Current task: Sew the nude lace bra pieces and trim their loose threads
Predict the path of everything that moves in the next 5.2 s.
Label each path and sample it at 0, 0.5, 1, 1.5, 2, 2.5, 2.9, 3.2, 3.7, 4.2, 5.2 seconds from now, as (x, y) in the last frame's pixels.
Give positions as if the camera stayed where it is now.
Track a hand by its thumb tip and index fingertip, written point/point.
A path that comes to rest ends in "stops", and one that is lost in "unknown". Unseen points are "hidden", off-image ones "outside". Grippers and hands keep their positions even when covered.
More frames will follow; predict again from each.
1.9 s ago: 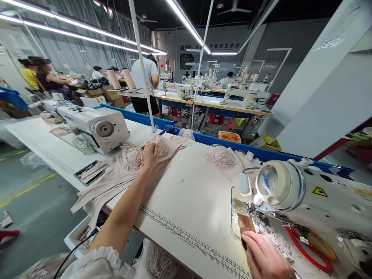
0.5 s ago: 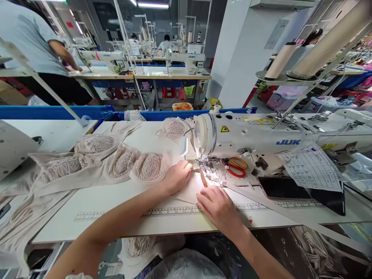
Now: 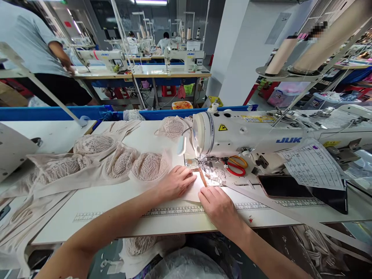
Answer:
nude lace bra: (134, 167) (133, 167) (135, 167) (136, 168) (138, 166) (137, 166) (138, 164) (138, 165) (138, 165) (139, 162) (160, 177)
left hand: (188, 183)/(196, 178) (190, 190)/(195, 175) (197, 184)/(197, 171) (197, 181)/(197, 173) (197, 177)/(199, 171) (196, 182)/(195, 183) (195, 176)/(195, 175) (193, 174)/(195, 174) (191, 173)/(195, 173) (188, 163)/(193, 164) (154, 143)/(158, 140)
right hand: (207, 195)/(202, 201) (213, 195)/(201, 189) (214, 193)/(201, 184) (213, 193)/(200, 183) (208, 187)/(198, 182) (206, 188)/(199, 182) (203, 184)/(199, 177) (205, 184)/(197, 176) (205, 185)/(197, 179) (214, 192)/(204, 185) (172, 204)/(170, 193)

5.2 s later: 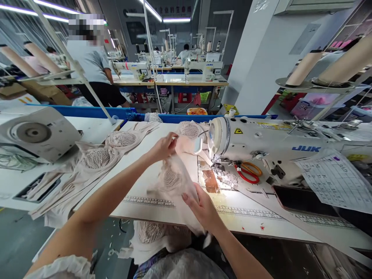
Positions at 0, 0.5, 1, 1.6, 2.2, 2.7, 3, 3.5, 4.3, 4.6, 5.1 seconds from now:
nude lace bra: (176, 172) (167, 163) (168, 163) (170, 172) (173, 171) (173, 169) (174, 168) (174, 167) (171, 162) stops
left hand: (173, 142)/(176, 139) (201, 157)/(202, 156) (206, 157)/(208, 159) (201, 194)/(204, 183) (206, 182)/(211, 175) (206, 180)/(213, 173) (207, 180)/(213, 173) (203, 180)/(211, 171) (207, 174)/(207, 177) (207, 174)/(206, 176) (208, 169)/(206, 171)
right hand: (186, 195)/(184, 187) (212, 183)/(212, 189) (195, 198)/(189, 203) (224, 195)/(214, 193) (227, 191)/(217, 188) (226, 191)/(215, 187) (226, 191)/(215, 187) (224, 190)/(214, 185) (218, 184)/(210, 178) stops

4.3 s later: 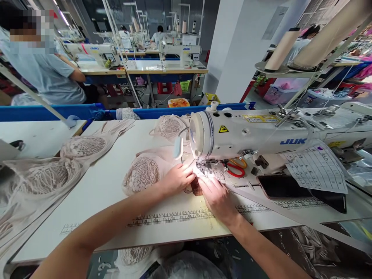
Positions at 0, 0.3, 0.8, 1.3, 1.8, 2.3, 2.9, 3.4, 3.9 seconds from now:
nude lace bra: (148, 170) (148, 171) (150, 169) (149, 166) (156, 138) (163, 134) stops
nude lace bra: (66, 159) (66, 159) (66, 159) (66, 159) (66, 159) (63, 168) (111, 181) (130, 176) (126, 176)
left hand: (192, 176)/(193, 178) (193, 175)/(192, 177) (194, 170)/(192, 171) (189, 169)/(189, 171) (157, 152)/(160, 147) (80, 146)/(72, 146) (121, 164)/(122, 166) (159, 167)/(165, 162) (184, 172)/(184, 176)
right hand: (206, 186)/(197, 179) (206, 187)/(197, 181) (206, 187)/(198, 182) (206, 189)/(199, 184) (202, 190)/(195, 185) (198, 192)/(192, 186) (176, 190)/(176, 169) (193, 197)/(191, 198) (201, 206)/(198, 205)

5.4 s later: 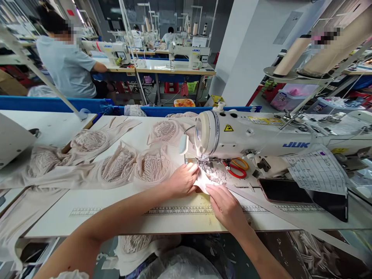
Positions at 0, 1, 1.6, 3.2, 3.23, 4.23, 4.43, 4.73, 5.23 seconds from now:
nude lace bra: (136, 168) (136, 165) (137, 164) (134, 160) (134, 160) (150, 166) (150, 169) (149, 169) (152, 182)
left hand: (200, 183)/(196, 177) (197, 183)/(196, 184) (196, 174)/(196, 175) (147, 173)/(146, 168) (145, 173)/(142, 170) (197, 156)/(196, 157) (202, 155)/(200, 151) (185, 191)/(194, 190) (192, 196)/(196, 183)
right hand: (214, 195)/(203, 189) (206, 189)/(200, 183) (203, 184)/(198, 176) (202, 189)/(194, 185) (201, 190)/(192, 187) (201, 183)/(201, 180) (182, 201)/(184, 203) (184, 198)/(179, 207) (216, 194)/(205, 193)

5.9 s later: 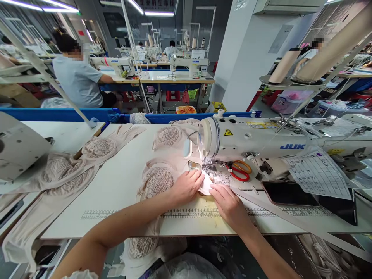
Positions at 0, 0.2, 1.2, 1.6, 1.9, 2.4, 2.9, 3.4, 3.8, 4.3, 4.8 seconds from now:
nude lace bra: (160, 181) (161, 181) (161, 175) (160, 174) (160, 173) (160, 172) (160, 171) (165, 141) (175, 136) stops
nude lace bra: (80, 159) (80, 159) (80, 159) (80, 159) (80, 159) (80, 159) (80, 159) (80, 159) (81, 164) (93, 161) (146, 183)
left hand: (198, 187)/(205, 179) (198, 186)/(205, 178) (194, 184)/(202, 175) (199, 179)/(199, 180) (198, 176)/(197, 178) (199, 171)/(198, 173) (195, 170)/(197, 171) (169, 155)/(172, 148) (110, 145)/(105, 143) (115, 148)/(118, 150) (162, 190)/(167, 182)
right hand: (219, 195)/(208, 192) (219, 195)/(208, 191) (213, 188)/(204, 184) (211, 185)/(203, 180) (209, 186)/(203, 182) (212, 188)/(204, 181) (212, 189)/(204, 184) (208, 191)/(202, 187) (204, 191)/(200, 187) (195, 193)/(189, 182) (185, 191)/(188, 196)

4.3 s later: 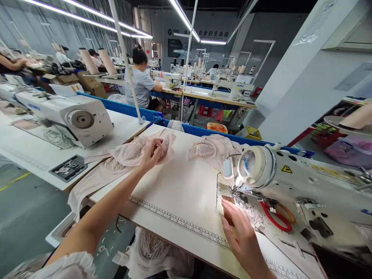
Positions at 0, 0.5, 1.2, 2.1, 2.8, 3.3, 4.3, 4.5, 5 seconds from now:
nude lace bra: (145, 151) (181, 186) (183, 174) (182, 171) (182, 169) (183, 167) stops
left hand: (161, 145)/(161, 147) (189, 198)/(195, 193) (232, 210)/(220, 210) (221, 221)/(229, 204) (224, 209)/(229, 202) (221, 202)/(230, 196) (227, 204)/(225, 206) (226, 201)/(227, 202) (225, 198)/(226, 200)
right hand: (225, 217)/(221, 202) (216, 210)/(215, 216) (242, 217)/(238, 221) (244, 230)/(236, 229) (246, 233)/(236, 225) (242, 224)/(233, 220) (234, 216)/(231, 209) (234, 213)/(231, 205) (234, 216)/(229, 204)

